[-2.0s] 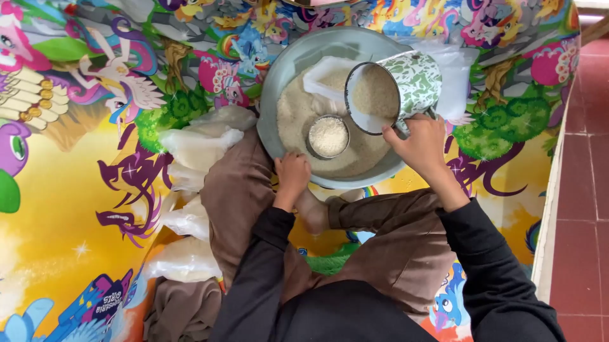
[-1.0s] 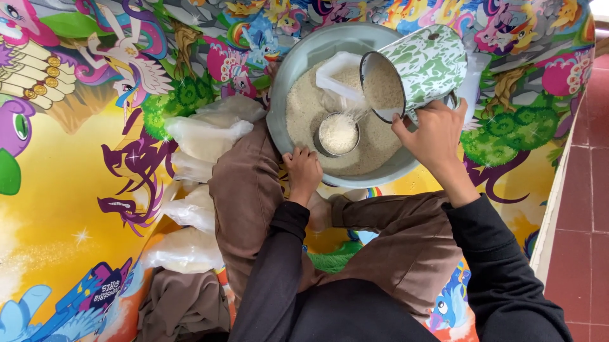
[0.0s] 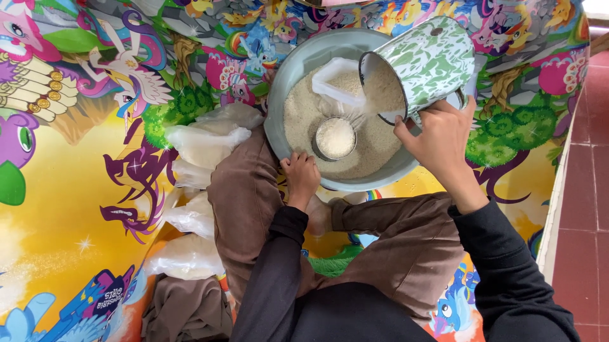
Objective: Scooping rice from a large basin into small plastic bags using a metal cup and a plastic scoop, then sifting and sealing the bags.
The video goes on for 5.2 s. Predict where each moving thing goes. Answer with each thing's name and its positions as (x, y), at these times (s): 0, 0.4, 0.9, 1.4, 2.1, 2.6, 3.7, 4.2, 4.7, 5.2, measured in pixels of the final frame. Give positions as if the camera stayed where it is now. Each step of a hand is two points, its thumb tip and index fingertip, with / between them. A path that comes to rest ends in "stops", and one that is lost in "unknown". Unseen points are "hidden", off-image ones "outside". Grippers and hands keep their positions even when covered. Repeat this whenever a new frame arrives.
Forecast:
green and white marbled enamel mug: (419, 68) (416, 63) (410, 60) (411, 64) (425, 61) (411, 57) (404, 69) (422, 61) (404, 55) (397, 72)
right hand: (400, 117)/(417, 132) (397, 115)/(415, 128) (393, 114)/(409, 127) (394, 121)/(410, 132) (403, 115)/(422, 127) (390, 110)/(410, 121) (386, 122)/(406, 133) (399, 116)/(419, 126) (384, 110)/(405, 118) (378, 126)/(399, 135)

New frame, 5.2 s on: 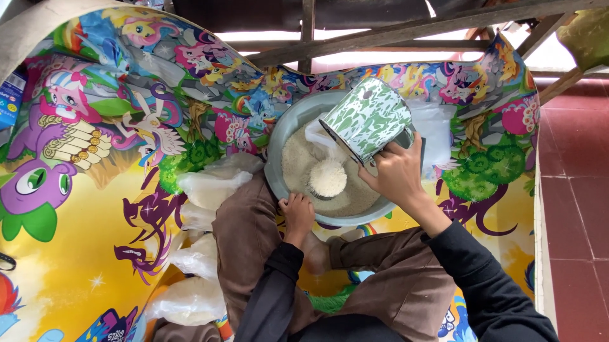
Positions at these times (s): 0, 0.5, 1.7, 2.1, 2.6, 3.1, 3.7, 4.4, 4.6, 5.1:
green and white marbled enamel mug: (368, 119) (386, 117) (430, 148) (408, 143) (450, 148) (474, 196) (465, 221) (468, 213) stops
left hand: (307, 197)/(309, 207) (307, 195)/(307, 207) (306, 197)/(308, 207) (305, 192)/(310, 204) (308, 185)/(311, 197) (311, 187)/(310, 198) (310, 191)/(313, 197) stops
right hand: (358, 161)/(377, 169) (373, 160)/(391, 166) (410, 178)/(423, 188) (404, 172)/(413, 178) (433, 169)/(443, 183) (473, 198)/(463, 208) (455, 226)/(460, 246) (410, 188)/(417, 186) (408, 196)/(417, 185) (404, 201)/(408, 196)

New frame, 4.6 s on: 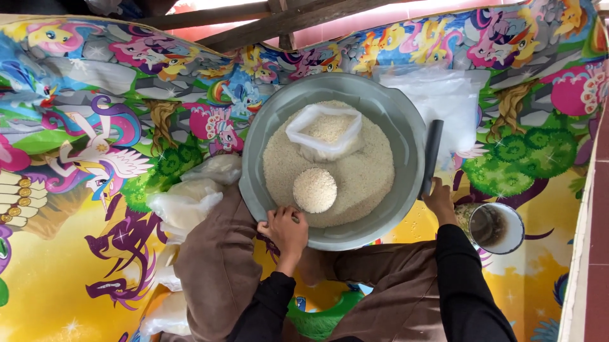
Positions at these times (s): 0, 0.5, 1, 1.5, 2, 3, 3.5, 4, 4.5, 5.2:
dark gray pipe: (430, 160) (431, 160) (431, 162) (434, 164) (441, 200) (291, 279) (287, 196) (286, 182) (293, 178) (299, 184)
left hand: (294, 213)/(297, 216) (293, 214)/(297, 220) (294, 214)/(298, 217) (295, 213)/(299, 216) (295, 211)/(298, 218) (284, 205)/(270, 180) (275, 166)/(270, 153) (271, 167)/(274, 153) (275, 165)/(281, 155) (278, 173)/(282, 158)
right hand: (420, 194)/(432, 179) (415, 201)/(420, 192) (415, 204)/(419, 198) (432, 186)/(436, 181) (433, 200)/(448, 189) (373, 228)/(369, 207) (367, 155)/(359, 142) (357, 158)/(350, 151) (362, 161)/(353, 154) (361, 172)/(351, 155)

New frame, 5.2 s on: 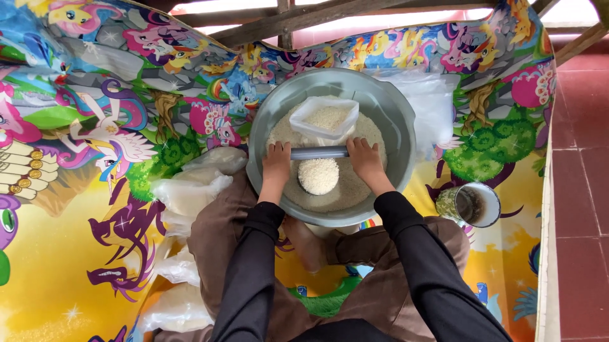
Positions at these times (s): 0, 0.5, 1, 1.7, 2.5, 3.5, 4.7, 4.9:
dark gray pipe: (320, 152) (320, 156) (321, 158) (322, 159) (322, 159) (323, 162) (324, 166) (324, 167)
left hand: (282, 162)/(286, 147) (283, 167)/(286, 154) (287, 169)/(288, 156) (285, 169)/(289, 158) (285, 169)/(288, 156) (287, 169)/(288, 159) (289, 174)/(290, 162) (290, 175)/(291, 164)
right hand: (360, 158)/(350, 143) (359, 158)/(350, 146) (360, 159)/(352, 148) (361, 160)/(353, 148) (361, 159)/(354, 149) (361, 163)/(353, 152) (362, 168)/(355, 158) (362, 170)/(355, 159)

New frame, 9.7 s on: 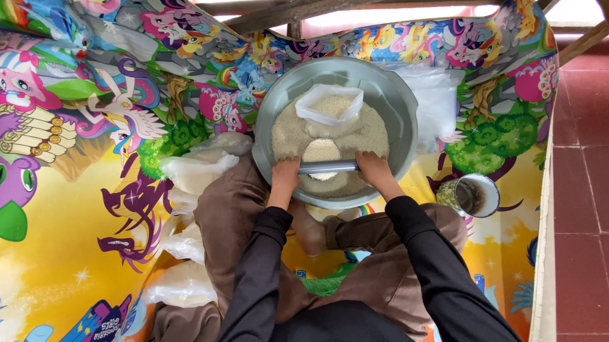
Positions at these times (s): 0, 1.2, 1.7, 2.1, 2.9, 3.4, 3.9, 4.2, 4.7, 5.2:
dark gray pipe: (328, 167) (334, 176) (335, 178) (333, 176) (454, 134) (418, 157) (422, 144) stops
small metal measuring cup: (322, 159) (322, 159) (322, 159) (322, 159) (322, 159) (322, 159) (322, 159) (318, 157) (323, 157) (356, 153)
left hand: (293, 172)/(295, 165) (301, 183)/(301, 173) (305, 185)/(300, 175) (300, 179)/(299, 173) (304, 172)/(300, 160) (304, 176)/(302, 176) (302, 176)/(299, 157) (299, 177)/(295, 153) (300, 177)/(294, 153) (301, 176)/(297, 158)
right hand: (361, 171)/(359, 154) (366, 180)/(366, 169) (362, 184)/(366, 174) (364, 176)/(365, 171) (426, 158)/(440, 165) (405, 171)/(424, 174) (360, 152)/(367, 138) (308, 175)/(330, 138) (310, 176)/(330, 135) (346, 172)/(360, 133)

